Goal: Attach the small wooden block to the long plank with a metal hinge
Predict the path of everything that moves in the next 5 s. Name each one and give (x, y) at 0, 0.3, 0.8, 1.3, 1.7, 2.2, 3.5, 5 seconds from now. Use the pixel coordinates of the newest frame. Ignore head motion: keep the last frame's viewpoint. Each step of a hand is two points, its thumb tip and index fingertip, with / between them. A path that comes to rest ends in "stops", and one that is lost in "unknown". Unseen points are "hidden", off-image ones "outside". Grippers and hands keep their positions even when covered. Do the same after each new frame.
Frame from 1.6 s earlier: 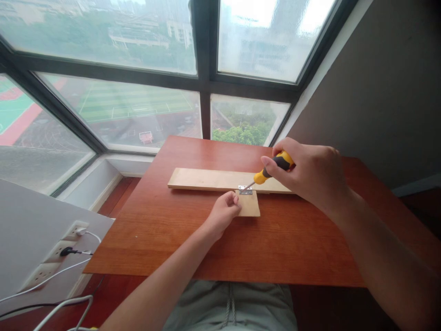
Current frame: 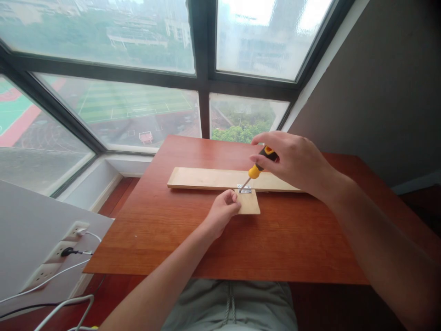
yellow and black screwdriver: (256, 169) (255, 169) (254, 166) (272, 164) (272, 169) (280, 183) (275, 187) (285, 179)
long wooden plank: (243, 180) (243, 180) (243, 180) (243, 180) (243, 180) (243, 180) (243, 180) (269, 164)
small wooden block with metal hinge: (247, 202) (248, 202) (248, 203) (248, 203) (245, 203) (248, 199) (249, 195) (266, 181)
left hand: (244, 205)/(234, 202) (244, 205)/(233, 203) (244, 205)/(233, 202) (244, 205)/(236, 202) (236, 208)/(239, 201) (235, 204)/(245, 197) (238, 199)/(242, 200) (244, 169)/(248, 164)
right hand: (256, 157)/(254, 149) (262, 162)/(250, 149) (246, 147)/(263, 149) (287, 140)/(290, 154) (286, 174)/(277, 182) (278, 187)/(272, 189) (268, 187)/(267, 192) (284, 186)/(286, 179)

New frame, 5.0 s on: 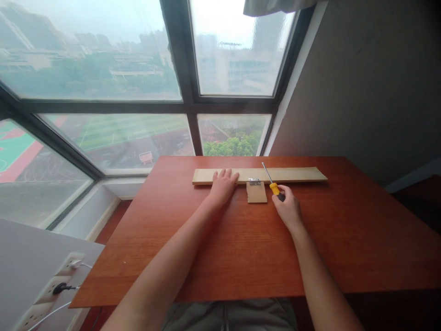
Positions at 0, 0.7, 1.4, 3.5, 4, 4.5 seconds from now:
right hand: (274, 195)/(276, 188) (270, 192)/(274, 183) (272, 191)/(276, 181) (231, 197)/(231, 205) stops

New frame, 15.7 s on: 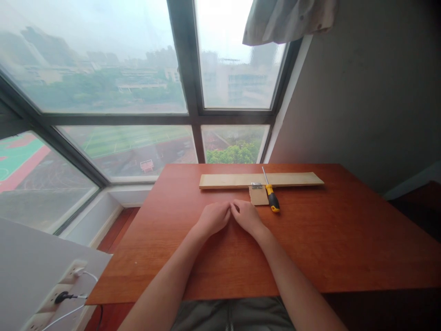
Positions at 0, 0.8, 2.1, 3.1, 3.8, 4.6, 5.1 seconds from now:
yellow and black screwdriver: (269, 190) (269, 190) (269, 190) (269, 190) (269, 190) (269, 189) (260, 182)
long wooden plank: (261, 179) (261, 179) (261, 179) (261, 179) (261, 179) (260, 179) (253, 187)
small wooden block with metal hinge: (258, 195) (258, 195) (258, 195) (258, 195) (258, 195) (257, 195) (249, 205)
left hand: (229, 209)/(229, 213) (230, 210)/(229, 213) (230, 210)/(230, 213) (230, 210)/(230, 213) (229, 209)/(229, 213) (241, 191)/(240, 178) (230, 199)/(231, 187)
right hand: (232, 205)/(233, 212) (232, 206)/(232, 213) (233, 206)/(233, 213) (233, 206)/(233, 213) (233, 205)/(234, 211) (267, 195)/(270, 186) (263, 188)/(261, 181)

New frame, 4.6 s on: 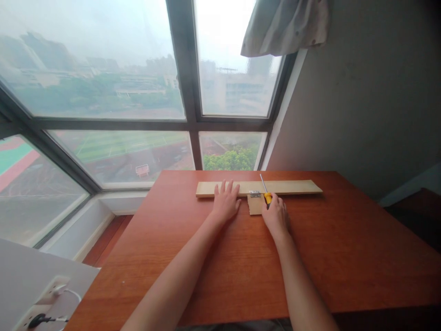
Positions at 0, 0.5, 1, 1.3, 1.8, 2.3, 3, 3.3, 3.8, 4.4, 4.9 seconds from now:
yellow and black screwdriver: (268, 198) (260, 191) (252, 194) (250, 191) (248, 191) (250, 191) (248, 191) (251, 189) (255, 196) (256, 199) (246, 202)
long wooden plank: (259, 188) (252, 196) (239, 202) (239, 203) stops
small wooden block with metal hinge: (256, 204) (248, 215) (237, 225) stops
left hand: (239, 199)/(239, 186) (228, 208)/(229, 195) (212, 217)/(217, 203) (210, 217)/(216, 204) (208, 215)/(214, 206) (226, 223)/(224, 219) (233, 223)/(230, 217) (231, 231)/(228, 218) (232, 227)/(228, 218) stops
right hand: (267, 204)/(269, 195) (262, 197)/(260, 190) (255, 198)/(254, 192) (254, 204)/(252, 189) (260, 196)/(258, 190) (265, 194)/(264, 190) (264, 194)/(262, 190) (267, 188)/(267, 182) (263, 181)/(266, 172) (260, 185)/(262, 176) (247, 193)/(244, 173)

